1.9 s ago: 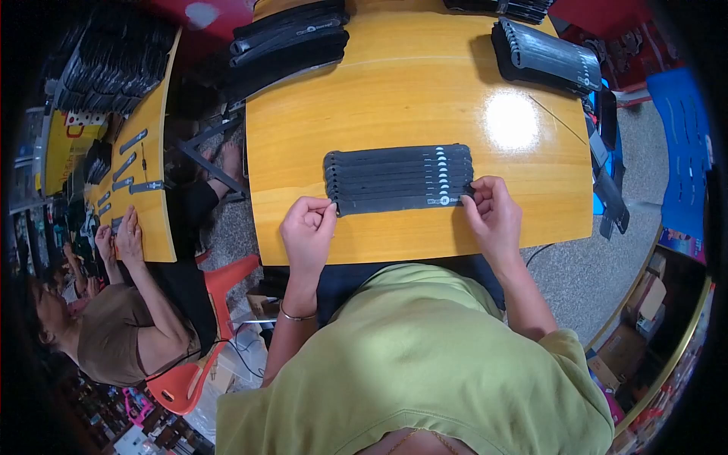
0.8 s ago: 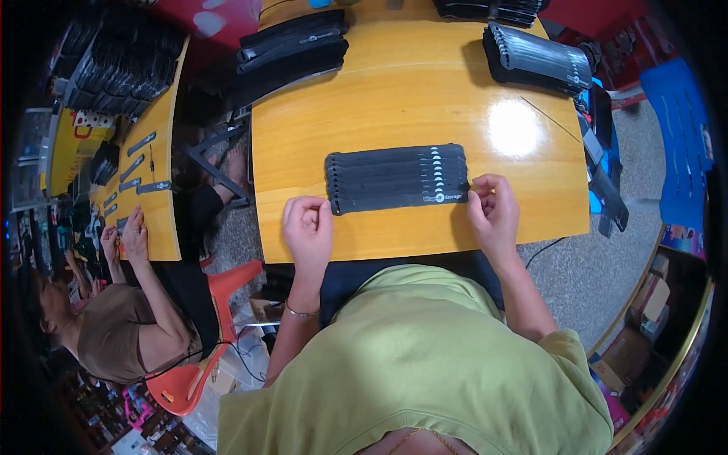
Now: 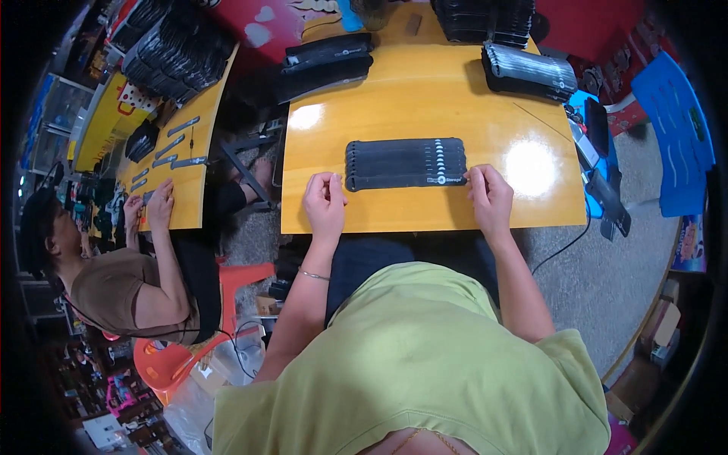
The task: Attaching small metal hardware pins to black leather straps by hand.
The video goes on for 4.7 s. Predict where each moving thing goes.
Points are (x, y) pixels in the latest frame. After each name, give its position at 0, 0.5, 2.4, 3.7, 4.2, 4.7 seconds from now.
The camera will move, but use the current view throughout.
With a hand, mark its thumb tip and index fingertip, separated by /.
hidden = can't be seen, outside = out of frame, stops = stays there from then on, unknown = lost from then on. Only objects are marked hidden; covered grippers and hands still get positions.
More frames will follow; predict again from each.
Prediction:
left hand: (338, 174)/(342, 180) (408, 165)/(405, 128) unknown
right hand: (477, 168)/(473, 175) (412, 163)/(423, 126) (483, 157)/(471, 142) (483, 165)/(473, 159) (480, 161)/(473, 150) (459, 143)/(469, 129)

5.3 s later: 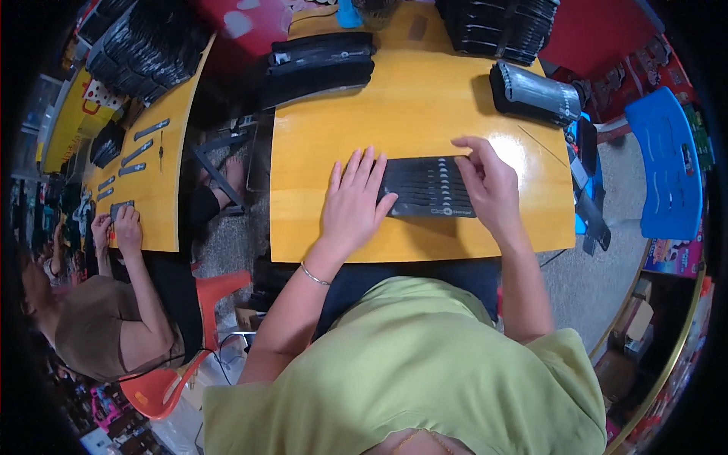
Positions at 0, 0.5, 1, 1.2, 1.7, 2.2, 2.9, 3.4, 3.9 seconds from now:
flat sheet of overlapped black straps: (414, 188) (413, 191) (399, 214) (419, 215) (425, 226) (427, 238) (455, 202) (548, 97) (551, 88)
left hand: (395, 195)/(384, 158) (393, 194)/(375, 153) (375, 185)/(352, 148) (357, 180)/(353, 155) (348, 192)/(360, 206) (331, 205)/(357, 209) (413, 196)/(414, 180) (469, 59)/(494, 77) (525, 92)/(527, 64)
right hand: (463, 155)/(463, 144) (454, 173)/(456, 174) (429, 231)/(436, 217) (453, 242)/(467, 225) (506, 203)/(494, 215) (513, 224)/(495, 220) (517, 190)/(511, 184) (598, 130)/(597, 111) (585, 105)/(587, 93)

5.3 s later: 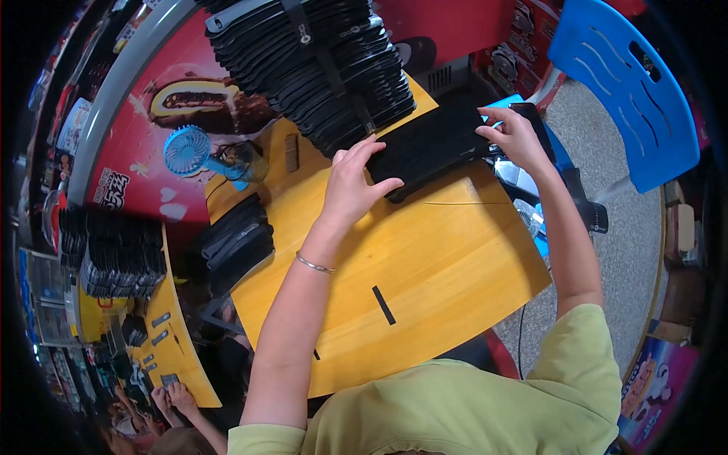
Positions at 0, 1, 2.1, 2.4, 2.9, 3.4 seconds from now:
flat sheet of overlapped black straps: (430, 147) (421, 151) (414, 154) stops
left hand: (401, 181)/(384, 145) (404, 182)/(390, 145) (403, 195)/(366, 144) (406, 200)/(368, 148) (374, 200)/(363, 190) outside
right hand: (482, 127)/(484, 108) (451, 152)/(446, 117) (450, 151)/(447, 118) unknown

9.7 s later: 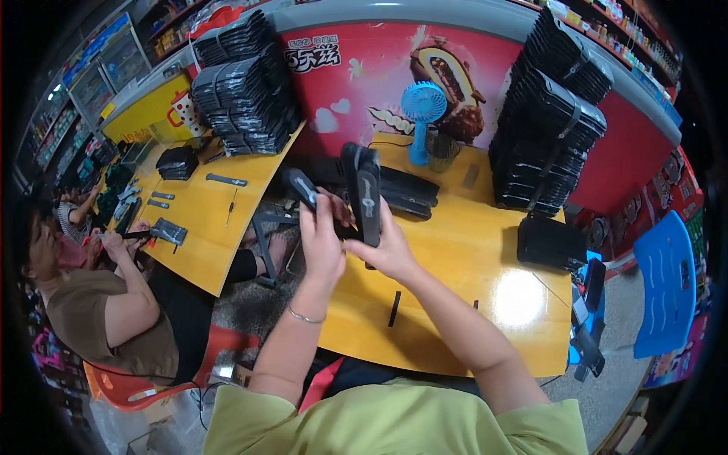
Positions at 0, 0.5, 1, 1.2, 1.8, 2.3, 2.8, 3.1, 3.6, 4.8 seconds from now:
slim bundle of black straps: (316, 205) (238, 257) (286, 273) (293, 278) (335, 278) (386, 282) (383, 285) (373, 289) (355, 294) (343, 347)
thick bundle of black straps: (363, 193) (496, 224) (382, 222) (385, 216) stops
thin wooden stick: (551, 290) (551, 290) (551, 290) (551, 290) (551, 290) (551, 290) (547, 294) (518, 315) (422, 332) (422, 336)
left hand: (321, 189)/(329, 194) (224, 240)/(237, 244) (271, 256)/(288, 250) (280, 261)/(290, 250) (319, 267)/(317, 250) (404, 300)/(404, 284) (401, 317)/(402, 297) (412, 323)/(412, 300) (408, 320)/(401, 296) (412, 325)/(397, 308)
right hand: (347, 247)/(372, 186) (483, 215)/(471, 212) (373, 220)/(365, 230) (364, 239)/(365, 222) (393, 250)/(389, 229) (425, 332)/(422, 307) (542, 305)/(549, 301) (515, 318)/(514, 310) (444, 349)/(436, 329) (434, 347)/(433, 327)

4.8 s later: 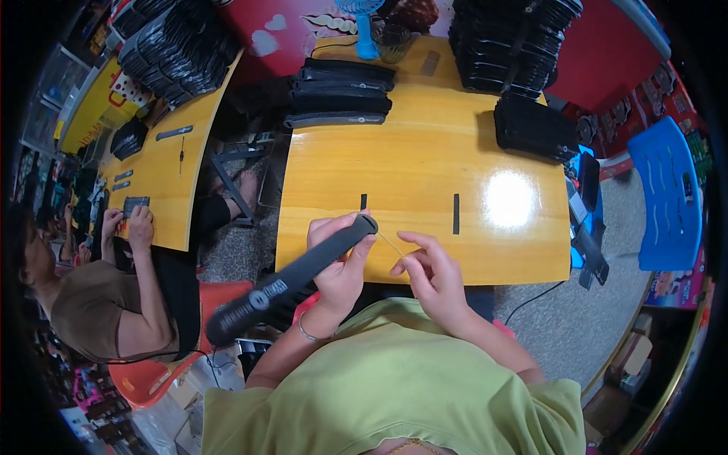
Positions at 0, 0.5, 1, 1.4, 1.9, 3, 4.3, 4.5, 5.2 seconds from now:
slim bundle of black straps: (298, 273) (317, 288) (306, 273) (307, 270) (327, 194) (346, 180) (361, 255) (304, 261) (332, 172)
thin wooden stick: (391, 245) (393, 234) (389, 237) (390, 231) (396, 232) (422, 224) (545, 93) (594, 73) (477, 180)
single black strap: hidden hidden hidden hidden hidden hidden (462, 169) (490, 90) (490, 141)
left hand: (376, 233)/(351, 214) (377, 234)/(352, 223) (376, 231)/(351, 219) (377, 231)/(357, 214) (373, 222)/(360, 193) (393, 234)/(388, 194) (327, 300)/(339, 301) (288, 305)/(299, 308) (340, 212)/(362, 213)
right hand: (410, 257)/(404, 232) (414, 247)/(407, 231) (402, 250)/(394, 239) (401, 242)/(390, 226) (398, 238)/(389, 217) (429, 235)/(425, 220) (515, 116)/(509, 116) (558, 83)/(552, 79) (493, 182)/(496, 170)

